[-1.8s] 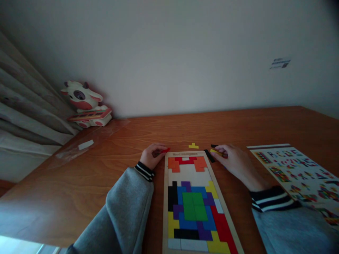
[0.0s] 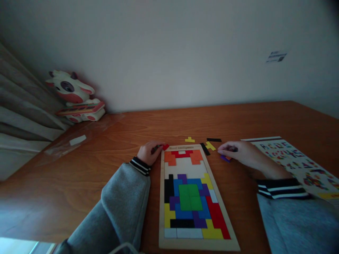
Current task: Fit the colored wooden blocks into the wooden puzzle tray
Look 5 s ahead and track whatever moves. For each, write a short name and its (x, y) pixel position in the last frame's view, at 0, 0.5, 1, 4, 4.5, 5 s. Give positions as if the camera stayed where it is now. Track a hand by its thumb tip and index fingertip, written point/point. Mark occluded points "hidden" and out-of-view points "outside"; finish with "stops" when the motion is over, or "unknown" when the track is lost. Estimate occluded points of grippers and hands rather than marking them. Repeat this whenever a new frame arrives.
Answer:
orange wooden block: (221, 153) (223, 151) (222, 153) (170, 175) stops
blue wooden block: hidden (224, 147) (224, 147) (232, 146) (201, 139) (187, 150)
left hand: (163, 147)/(165, 144) (163, 148)/(166, 145) (164, 148)/(167, 145) (171, 163)/(175, 155) (168, 156)/(172, 151) (173, 162)/(173, 154)
right hand: (219, 151)/(218, 151) (224, 155)/(226, 150) (224, 154)/(223, 150) (232, 147)/(236, 150) (205, 146)/(203, 139) (175, 161)/(166, 156)

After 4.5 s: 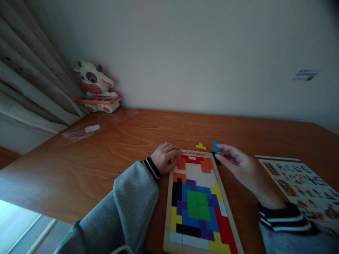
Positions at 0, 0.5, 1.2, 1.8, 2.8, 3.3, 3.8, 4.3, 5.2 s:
red wooden block: hidden hidden (176, 152) (175, 153) (174, 152) (172, 148) (169, 145) (170, 144) hidden
blue wooden block: (216, 147) (199, 156) (176, 168) (179, 169) stops
long yellow wooden block: (222, 155) (222, 155) (222, 155) (222, 155) (222, 155) (222, 155) (222, 155) (222, 155) (230, 159)
black wooden bar: (216, 159) (216, 159) (216, 159) (216, 159) (216, 159) (216, 159) (216, 159) (216, 159) (226, 159)
left hand: (179, 158)/(184, 154) (186, 165)/(185, 157) (176, 148)/(177, 153) (177, 155)/(179, 151) (166, 155)/(169, 145) (167, 151)/(171, 149) (165, 148)/(167, 146) (165, 146)/(167, 145) (175, 156)/(178, 155)
right hand: (219, 154)/(217, 147) (187, 165)/(179, 157) (178, 178)/(176, 174) (210, 152)/(206, 149) (222, 152)/(218, 149) (225, 150)/(223, 149) (225, 150)/(222, 150) (222, 154)/(219, 150) (224, 162)/(222, 159)

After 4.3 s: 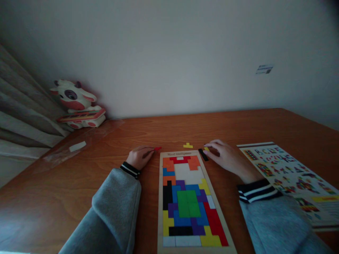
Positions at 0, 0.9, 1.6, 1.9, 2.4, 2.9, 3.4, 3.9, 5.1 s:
long yellow wooden block: (207, 149) (214, 154) (218, 153) (219, 154) (220, 155) (212, 151) (203, 169) (200, 172) (200, 172)
left hand: (153, 152)/(155, 151) (163, 160)/(166, 158) stops
right hand: (206, 151)/(204, 147) (210, 157)/(209, 155) (219, 154)/(219, 150) (211, 156)/(212, 153) (219, 158)/(218, 155) (208, 154)/(206, 153) (197, 167)/(196, 165) (198, 169)/(199, 166) (187, 148)/(187, 144)

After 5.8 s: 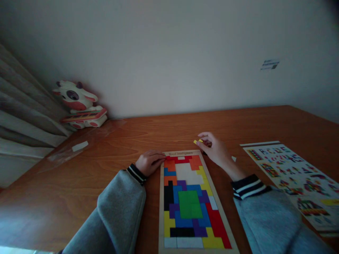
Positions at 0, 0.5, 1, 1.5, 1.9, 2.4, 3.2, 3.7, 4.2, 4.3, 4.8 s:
yellow T-shaped wooden block: (198, 142) (206, 148) (202, 150) (195, 174) (195, 176) (189, 167) (184, 169) (183, 167) (179, 166) stops
right hand: (196, 142)/(198, 139) (206, 148)/(206, 145) (201, 153)/(201, 148) (197, 177)/(193, 176) (198, 178)/(193, 177) (194, 168)/(190, 166) (188, 166)/(185, 165) (183, 173)/(185, 174) (182, 178)/(178, 174) (183, 177)/(178, 172) (216, 150)/(215, 150)

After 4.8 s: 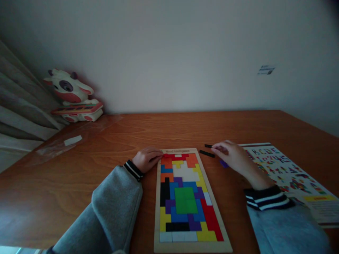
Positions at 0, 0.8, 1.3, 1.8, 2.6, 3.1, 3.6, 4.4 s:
black wooden bar: (210, 146) (210, 147) (210, 146) (192, 152) (186, 169) (186, 170) (186, 169) (184, 165)
right hand: (212, 149)/(211, 149) (214, 148)/(213, 147) (212, 148)/(213, 147) (198, 156)/(191, 150) (190, 180)/(184, 176) (190, 179)/(182, 172) (190, 176)/(183, 169) (191, 168)/(186, 163)

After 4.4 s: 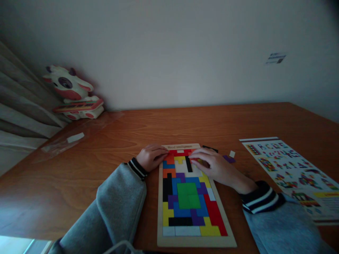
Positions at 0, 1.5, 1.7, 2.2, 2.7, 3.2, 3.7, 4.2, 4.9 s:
red wooden block: hidden (175, 164) (176, 165) (180, 158) (176, 167) (177, 167) (178, 168) (181, 168) (184, 169)
left hand: (167, 156)/(169, 154) (171, 161)/(176, 163) (171, 160)/(175, 162) (173, 160)/(178, 158) (171, 160)/(177, 158) (175, 164)/(179, 162) (177, 171)/(181, 163) (176, 168)/(182, 160) (179, 170)/(184, 166)
right hand: (194, 163)/(189, 159) (191, 171)/(187, 167) (190, 171)/(185, 164) (181, 167)/(179, 159) (182, 174)/(179, 170) (181, 174)/(179, 169) (185, 171)/(181, 168) (185, 170)/(182, 165) (192, 170)/(187, 164)

